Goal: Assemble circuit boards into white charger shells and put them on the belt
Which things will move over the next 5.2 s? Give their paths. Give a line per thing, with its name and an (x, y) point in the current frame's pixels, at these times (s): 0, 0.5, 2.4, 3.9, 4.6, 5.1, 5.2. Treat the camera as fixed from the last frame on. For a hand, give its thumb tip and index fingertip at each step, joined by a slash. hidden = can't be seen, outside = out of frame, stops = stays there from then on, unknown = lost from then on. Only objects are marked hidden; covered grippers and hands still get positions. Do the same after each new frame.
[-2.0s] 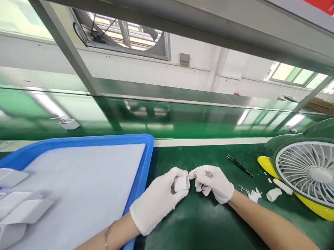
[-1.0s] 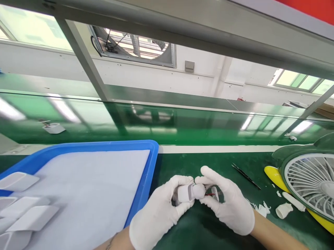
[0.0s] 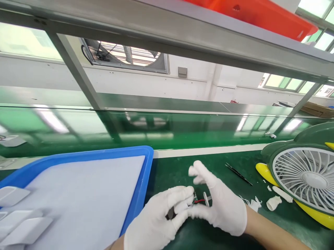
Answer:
white charger shell: (182, 206) (164, 180) (174, 194) (178, 186) (177, 182) (176, 191) (175, 193)
circuit board with wired plug cap: (198, 200) (161, 177) (171, 207) (192, 181) (193, 180) (187, 186) (185, 187)
left hand: (186, 206)/(195, 194) (173, 176)/(163, 179) unknown
right hand: (195, 206)/(198, 164) (166, 194)/(171, 174) (171, 193)/(167, 176) (197, 187)/(186, 178) (196, 183)/(193, 177) (192, 190)/(185, 179) (192, 191)/(183, 182)

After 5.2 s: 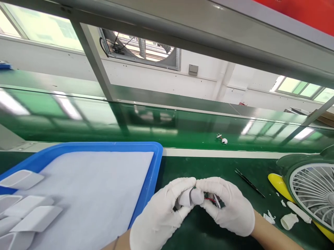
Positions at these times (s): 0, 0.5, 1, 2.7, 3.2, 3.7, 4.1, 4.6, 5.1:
white charger shell: (185, 198) (186, 199) (194, 201) hidden (190, 137) stops
circuit board with wired plug cap: (201, 197) (203, 198) (214, 204) (208, 131) (189, 131) stops
white charger shell: hidden hidden hidden hidden hidden (125, 175) (188, 205) (174, 192) (183, 209)
circuit board with wired plug cap: (222, 139) (222, 139) (222, 139) (222, 139) (217, 145) (211, 151) (217, 183) (213, 188) (214, 195)
left hand: (190, 197)/(194, 182) (189, 199)/(194, 185) (193, 202)/(200, 198) outside (46, 158)/(36, 168) (155, 189)/(159, 166) (191, 220)/(199, 192) (186, 202)/(186, 178) (190, 216)/(193, 196)
right hand: (203, 199)/(196, 188) (203, 199)/(196, 196) (197, 209)/(198, 182) (208, 133)/(211, 136) (164, 137)/(163, 133) (213, 147)/(203, 148) (221, 173)/(206, 172) (204, 200)/(201, 177) (205, 209)/(205, 189)

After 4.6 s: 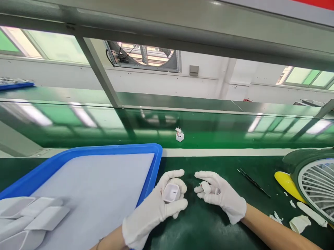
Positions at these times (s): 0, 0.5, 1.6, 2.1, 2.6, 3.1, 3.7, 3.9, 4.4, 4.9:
white charger shell: (171, 193) (182, 210) (182, 217) (184, 223) (165, 194) (170, 202) (175, 207) (176, 204) (173, 199) (174, 191)
circuit board with wired plug cap: (208, 188) (207, 196) (197, 213) (201, 218) (164, 178) (166, 186) (181, 199) (177, 198) (172, 194) (178, 185)
left hand: (184, 203)/(184, 178) (188, 218)/(192, 197) (186, 219)/(196, 204) (188, 220)/(202, 214) (177, 192)/(169, 184) (181, 199)/(167, 199) (183, 205)/(172, 197) (184, 203)/(169, 194) (186, 199)/(169, 188) (186, 196)/(173, 176)
right hand: (202, 201)/(199, 177) (202, 211)/(202, 189) (203, 215)/(191, 190) (199, 223)/(201, 178) (171, 208)/(172, 180) (168, 212)/(170, 193) (173, 222)/(179, 190) (176, 210)/(174, 188) (183, 201)/(171, 181) (181, 184)/(183, 175)

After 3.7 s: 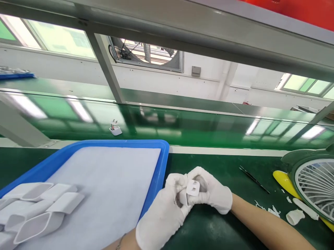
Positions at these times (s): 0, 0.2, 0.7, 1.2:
white charger shell: (186, 197) (187, 194) (184, 189) (184, 183)
circuit board with wired plug cap: (193, 189) (190, 187) (185, 184) (189, 176)
left hand: (192, 196)/(181, 188) (193, 194)/(179, 186) (195, 190)/(179, 180) (195, 187)/(182, 170)
right hand: (187, 207)/(189, 182) (190, 198)/(185, 180) (196, 190)/(181, 174) (192, 176)/(192, 169)

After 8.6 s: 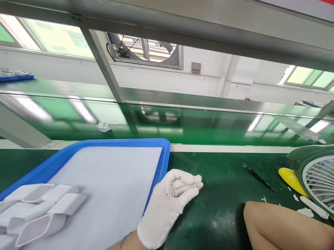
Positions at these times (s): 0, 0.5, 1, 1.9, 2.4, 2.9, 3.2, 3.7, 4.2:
left hand: (202, 191)/(190, 183) (201, 190)/(189, 191) (200, 192)/(190, 197) (202, 227)/(210, 195) (214, 226)/(212, 191) (210, 227)/(210, 198) (214, 228)/(213, 201) (207, 222)/(207, 195) (206, 222)/(207, 197)

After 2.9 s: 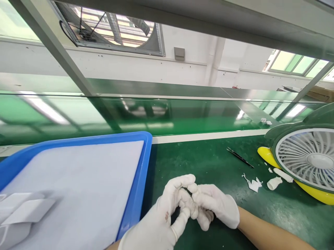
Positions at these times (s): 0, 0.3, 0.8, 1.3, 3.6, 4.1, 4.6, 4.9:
circuit board with wired plug cap: (266, 122) (266, 122) (266, 122) (266, 122) (219, 120) (202, 123) (199, 132) (201, 123)
right hand: (191, 196)/(194, 215) (190, 199)/(193, 214) (189, 197)/(195, 211) (191, 191)/(193, 208) (217, 118)/(215, 119) (210, 120)/(199, 116) (197, 132)/(197, 117) (200, 131)/(195, 122)

